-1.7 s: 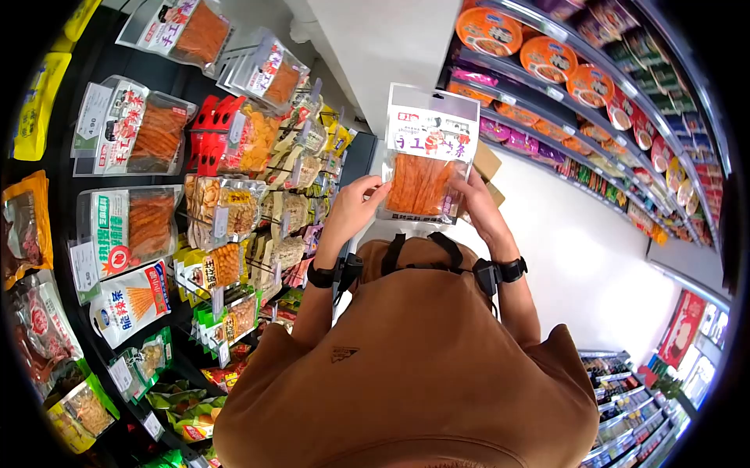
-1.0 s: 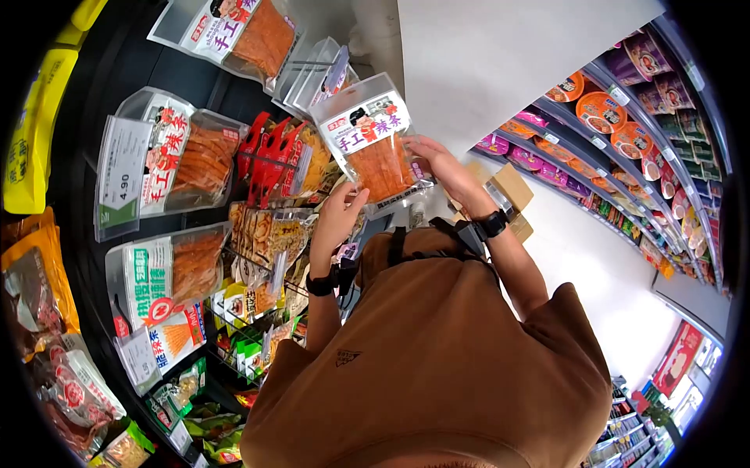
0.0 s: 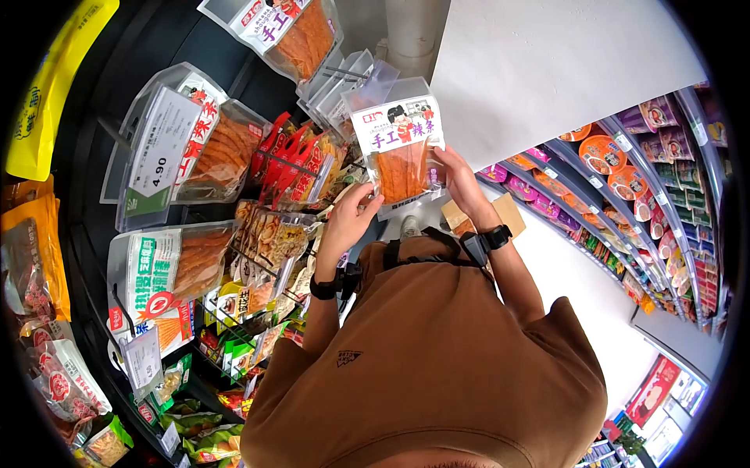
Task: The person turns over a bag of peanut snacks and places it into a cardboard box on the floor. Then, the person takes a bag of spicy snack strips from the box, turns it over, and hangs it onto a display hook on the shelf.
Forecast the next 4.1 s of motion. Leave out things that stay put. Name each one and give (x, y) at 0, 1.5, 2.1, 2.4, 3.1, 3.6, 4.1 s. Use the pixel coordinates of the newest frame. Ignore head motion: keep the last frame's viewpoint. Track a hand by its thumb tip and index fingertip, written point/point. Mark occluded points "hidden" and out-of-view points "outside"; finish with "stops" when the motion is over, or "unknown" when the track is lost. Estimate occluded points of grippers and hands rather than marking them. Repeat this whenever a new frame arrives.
clear bag of spicy strips with white and purple label: (398, 146) (374, 131) (362, 120) stops
left hand: (381, 196)/(374, 181) (373, 179)/(366, 168) (362, 164)/(351, 147) (367, 167)/(354, 151) (366, 176)/(362, 165) stops
right hand: (439, 146)/(425, 139) (405, 120)/(399, 123) (385, 106)/(382, 112) (387, 110)/(387, 116) (394, 118)/(392, 125) (396, 115)/(394, 123) (389, 119)/(387, 117)

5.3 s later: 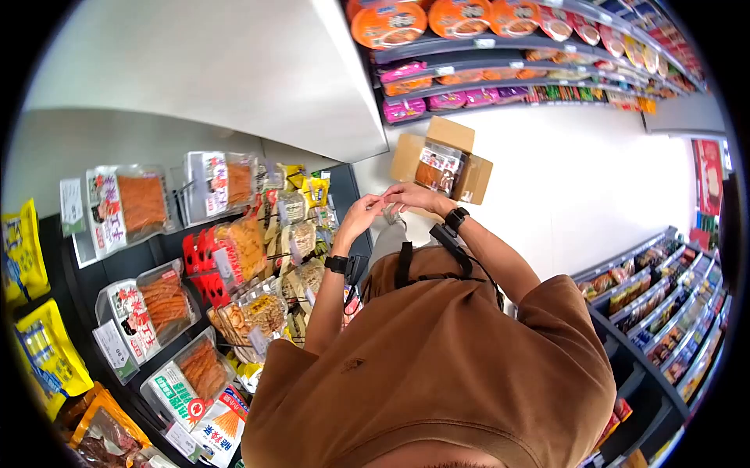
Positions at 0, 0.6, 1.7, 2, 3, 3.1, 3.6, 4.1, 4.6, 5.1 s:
clear bag of spicy strips with white and purple label: (436, 168) (436, 168) (436, 168) (436, 168) (433, 162) (433, 163) (433, 166) (433, 166) (440, 177) (468, 190)
left hand: (382, 198)/(382, 197) (468, 225)/(465, 226) (422, 195)/(420, 198) (430, 187)/(428, 192) (423, 181)/(422, 184) (423, 180)/(423, 181) (427, 177)/(424, 174) (423, 183)/(420, 182) (434, 177)/(430, 174) (439, 196)/(436, 190)
right hand: (387, 194)/(384, 198) (496, 221)/(491, 222) (455, 173)/(452, 174) (449, 198)/(447, 202) (442, 167)/(443, 166) (441, 166)/(441, 166) (440, 162)/(445, 165) (436, 165)/(438, 169) (447, 185)/(451, 188) (474, 198)/(478, 200)

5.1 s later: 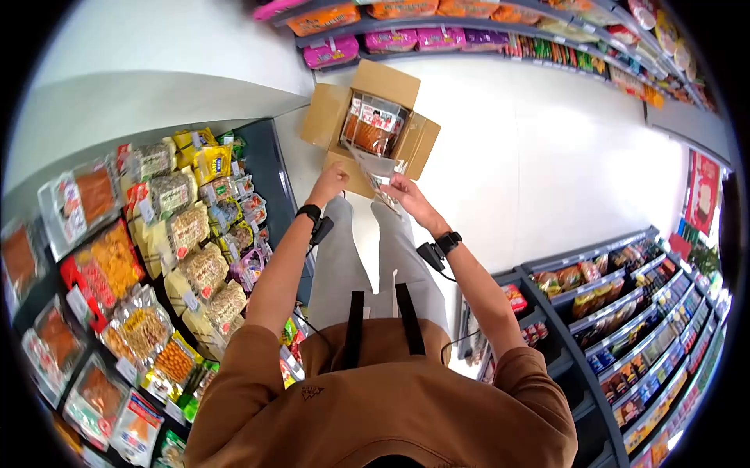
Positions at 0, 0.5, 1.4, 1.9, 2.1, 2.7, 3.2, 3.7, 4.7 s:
clear bag of spicy strips with white and purple label: (374, 175) (324, 268) (267, 446) (258, 466) outside outside outside outside (494, 463)
left hand: (346, 173)/(345, 164) (314, 258)/(314, 243) (278, 434)/(277, 425) (272, 456)/(255, 445) (277, 456)/(261, 446) outside outside outside/(470, 458) (469, 463)/(465, 449)
right hand: (383, 188)/(391, 190) (348, 231)/(342, 229) (285, 434)/(281, 424) (289, 466)/(272, 461) (296, 467)/(271, 463) outside outside/(447, 444) (529, 439)/(518, 414) unknown

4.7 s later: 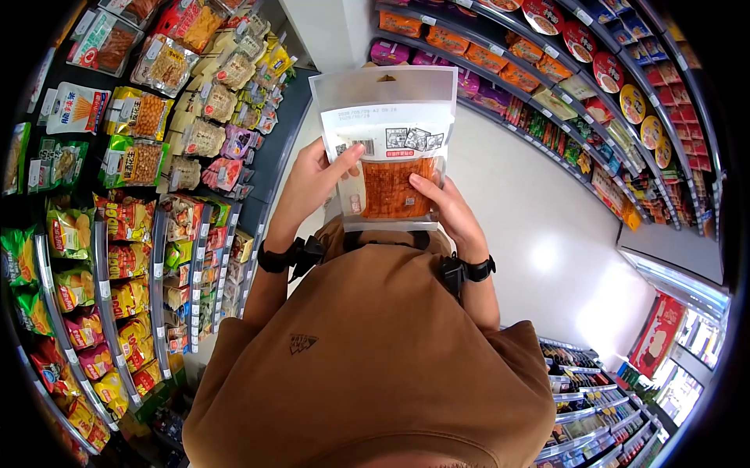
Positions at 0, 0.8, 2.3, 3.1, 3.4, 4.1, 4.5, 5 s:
clear bag of spicy strips with white and purple label: (389, 150) (407, 154) (423, 149) (416, 141) (408, 136) (311, 100) (219, 88) (203, 71)
left hand: (359, 147)/(360, 145) (389, 151)/(384, 150) (400, 143)/(394, 149) (386, 134)/(387, 135) (381, 132)/(381, 131) (284, 109)/(291, 112) (202, 114)/(216, 114) (189, 93)/(200, 95)

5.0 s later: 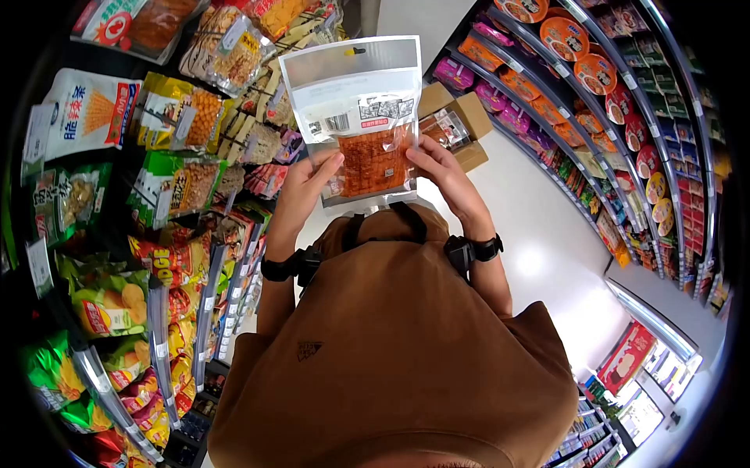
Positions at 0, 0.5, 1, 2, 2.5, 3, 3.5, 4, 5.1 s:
clear bag of spicy strips with white and purple label: (361, 126) (352, 40) (356, 9) outside outside outside outside outside outside
left hand: (338, 156)/(343, 154) (342, 51)/(345, 57) outside/(346, 11) outside outside outside outside outside outside
right hand: (411, 147)/(399, 144) (405, 36)/(392, 38) (407, 3)/(400, 2) (361, 2)/outside outside outside outside outside outside

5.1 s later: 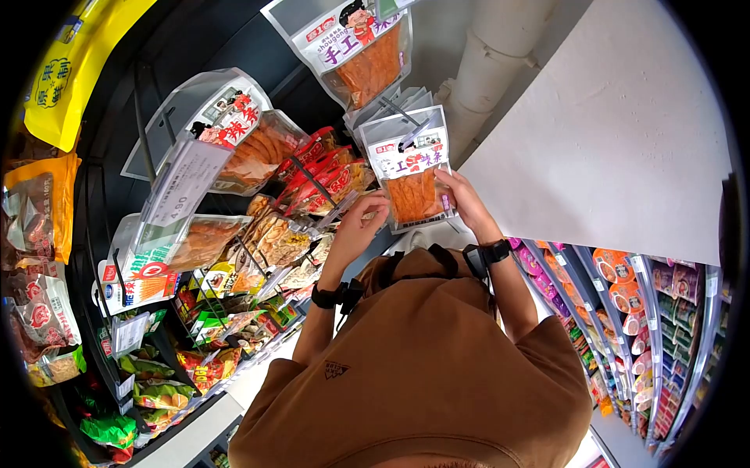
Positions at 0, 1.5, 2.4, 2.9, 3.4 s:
clear bag of spicy strips with white and purple label: (411, 170) (388, 142) (396, 132) stops
left hand: (386, 209)/(387, 200) (387, 186)/(374, 164) (395, 211)/(393, 196) (384, 252)/(388, 246) (406, 306)/(409, 302)
right hand: (440, 167)/(431, 168) (410, 127)/(404, 134) (423, 157)/(430, 152) (401, 209)/(397, 209) (422, 292)/(416, 293)

